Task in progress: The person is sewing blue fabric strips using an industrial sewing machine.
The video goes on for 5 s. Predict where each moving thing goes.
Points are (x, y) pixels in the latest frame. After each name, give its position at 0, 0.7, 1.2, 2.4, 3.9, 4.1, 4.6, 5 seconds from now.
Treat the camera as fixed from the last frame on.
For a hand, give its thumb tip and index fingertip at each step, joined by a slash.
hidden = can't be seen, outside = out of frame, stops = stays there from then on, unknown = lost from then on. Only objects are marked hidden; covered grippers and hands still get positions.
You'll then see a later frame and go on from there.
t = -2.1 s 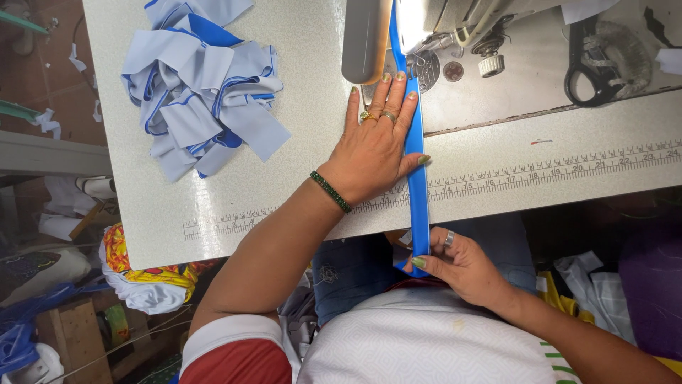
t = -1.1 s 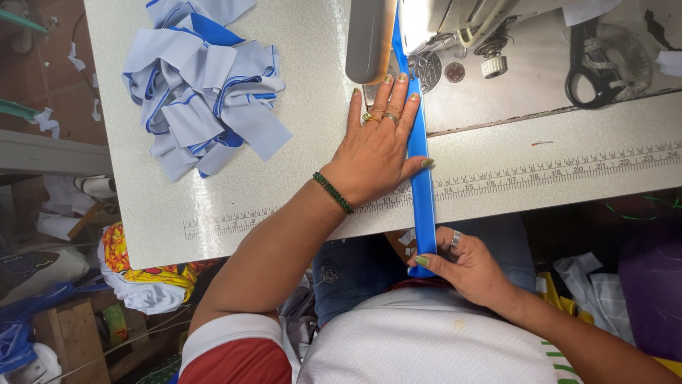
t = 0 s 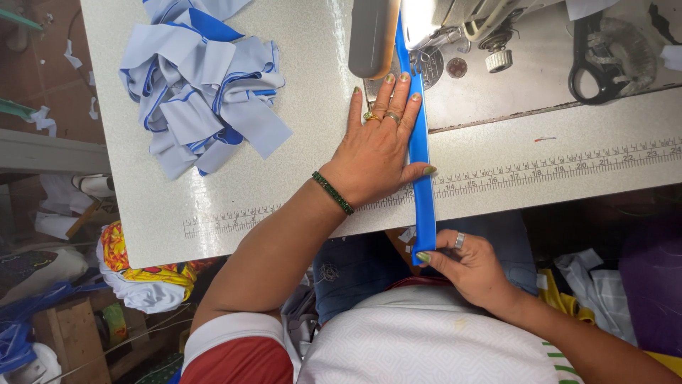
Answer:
blue and pale blue fabric strip: (421, 158) (415, 143) (410, 108) outside (395, 56) (395, 56) (395, 56) hidden
blue and pale blue fabric strip: hidden hidden hidden hidden (399, 219) (384, 177) (419, 320) hidden
left hand: (435, 169)/(417, 95) (432, 164)/(414, 97) (418, 132)/(412, 82) (368, 79)/(395, 69) (390, 191)/(390, 175) (347, 127)/(343, 122) (401, 220)/(413, 197) (405, 280)/(409, 275)
right hand: (422, 252)/(419, 250) (440, 225)/(423, 216) (430, 158)/(416, 150) (482, 72)/(464, 52) (390, 198)/(374, 172) (392, 188)/(389, 174) (453, 278)/(448, 257) (507, 202)/(513, 195)

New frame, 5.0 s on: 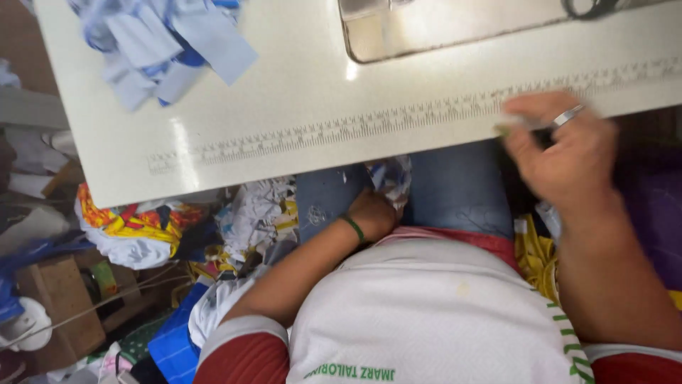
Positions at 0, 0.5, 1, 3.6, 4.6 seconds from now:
left hand: (393, 224)/(398, 221) (389, 209)/(391, 211) (375, 187)/(373, 194) (321, 184)/(324, 179) (390, 166)/(404, 174)
right hand: (500, 121)/(507, 113) (511, 73)/(536, 35) (514, 70)/(534, 33) (525, 77)/(535, 38) (473, 169)/(461, 164)

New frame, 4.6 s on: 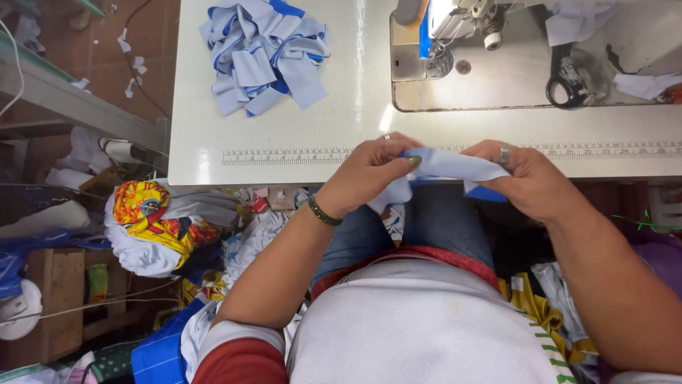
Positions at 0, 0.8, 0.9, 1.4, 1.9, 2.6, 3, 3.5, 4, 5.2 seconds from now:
blue and pale blue fabric strip: (448, 166) (435, 191) (437, 191) (429, 194) (445, 182) (435, 158) (433, 153) (434, 138) stops
left hand: (416, 160)/(424, 170) (432, 179)/(429, 179) (431, 180)/(435, 173) (426, 186)/(422, 176) (407, 174)/(435, 154) (441, 123)/(443, 124) (435, 93)/(438, 88) (435, 79)/(445, 72) (433, 109)/(431, 81) (436, 121)/(435, 67)
right hand: (471, 176)/(463, 174) (460, 194)/(417, 207) (454, 205)/(427, 214) (446, 197)/(445, 198) (465, 185)/(456, 163) (427, 190)/(427, 191) (430, 201)/(433, 203) (433, 202)/(439, 200) (430, 199)/(427, 202) (419, 204)/(418, 206)

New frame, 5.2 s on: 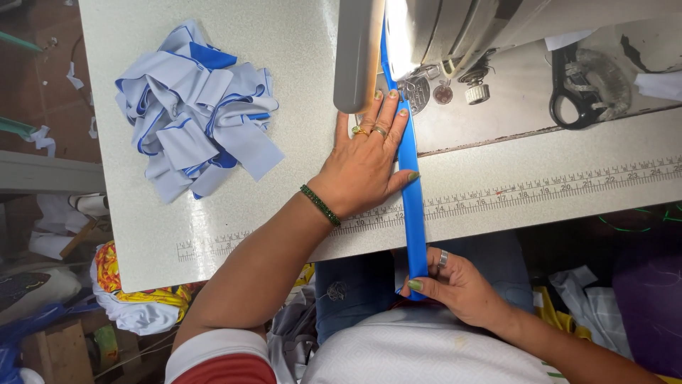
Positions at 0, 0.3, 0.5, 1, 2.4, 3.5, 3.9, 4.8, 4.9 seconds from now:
blue and pale blue fabric strip: (412, 196) (412, 197) (411, 197) (412, 197) (412, 193) (415, 197) (413, 175) (402, 124) (401, 122)
left hand: (418, 173)/(406, 108) (418, 173)/(406, 108) (418, 175)/(407, 111) (420, 180)/(409, 112) (420, 183)/(409, 115) (424, 186)/(411, 116) (423, 186)/(410, 116) (405, 148)/(404, 103) (402, 147)/(404, 105)
right hand: (412, 283)/(412, 283) (410, 282)/(406, 284) (411, 282)/(411, 284) (410, 284)/(408, 285) (411, 279)/(405, 271) (417, 275)/(415, 270) (416, 256)/(420, 218) (420, 164)/(406, 161) (420, 158)/(406, 154)

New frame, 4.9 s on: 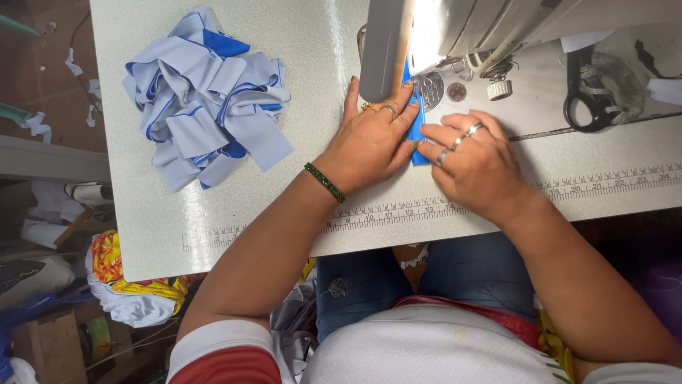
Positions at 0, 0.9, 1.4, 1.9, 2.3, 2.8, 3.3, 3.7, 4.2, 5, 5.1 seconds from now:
blue and pale blue fabric strip: (417, 117) (412, 105) (405, 55) stops
blue and pale blue fabric strip: hidden hidden hidden (229, 108) (379, 210) (398, 248) (449, 282) (459, 261) (456, 244) (433, 207) (434, 207)
left hand: (414, 144)/(418, 102) (405, 121)/(409, 114) (300, 78)/(267, 58) (212, 108)/(224, 95) (399, 260)/(406, 241) (382, 240)/(382, 239) (445, 282)/(447, 237) (420, 230)/(419, 227) (429, 183)/(441, 176) (421, 132)/(424, 134) (421, 130)/(425, 131)
right hand: (433, 154)/(419, 150) (437, 130)/(420, 122) (533, 71)/(535, 54) (525, 62)/(531, 49) (426, 169)/(424, 147) (417, 274)/(421, 266) (444, 262)/(436, 264) (489, 271)/(473, 267) (465, 277)/(477, 277) (438, 265)/(433, 264) (442, 264)/(436, 264)

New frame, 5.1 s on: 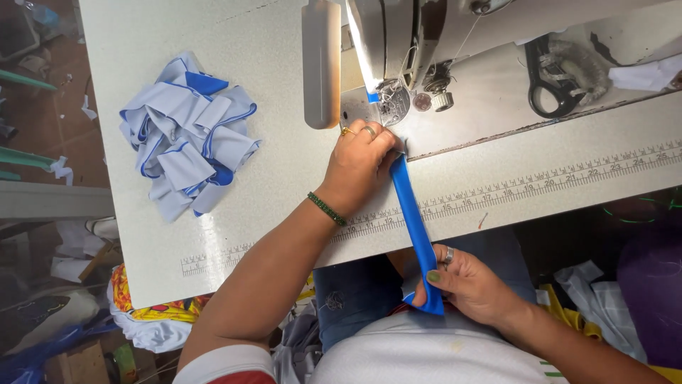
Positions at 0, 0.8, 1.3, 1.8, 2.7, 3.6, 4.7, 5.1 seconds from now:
blue and pale blue fabric strip: (413, 219) (405, 207) (400, 200) (400, 207) (399, 203) (402, 206) (399, 204) (399, 196)
left hand: (394, 147)/(397, 148) (406, 173)/(393, 137) (400, 156)/(387, 118) (408, 179)/(394, 126) (409, 188)/(389, 124) (409, 184)/(390, 122) (405, 187)/(390, 124) (406, 190)/(390, 125)
right hand: (427, 274)/(423, 274) (413, 276)/(410, 277) (409, 275)/(408, 275) (408, 280)/(407, 280) (405, 280)/(404, 282) (406, 287)/(407, 282) (405, 280)/(408, 278) (404, 280)/(402, 272)

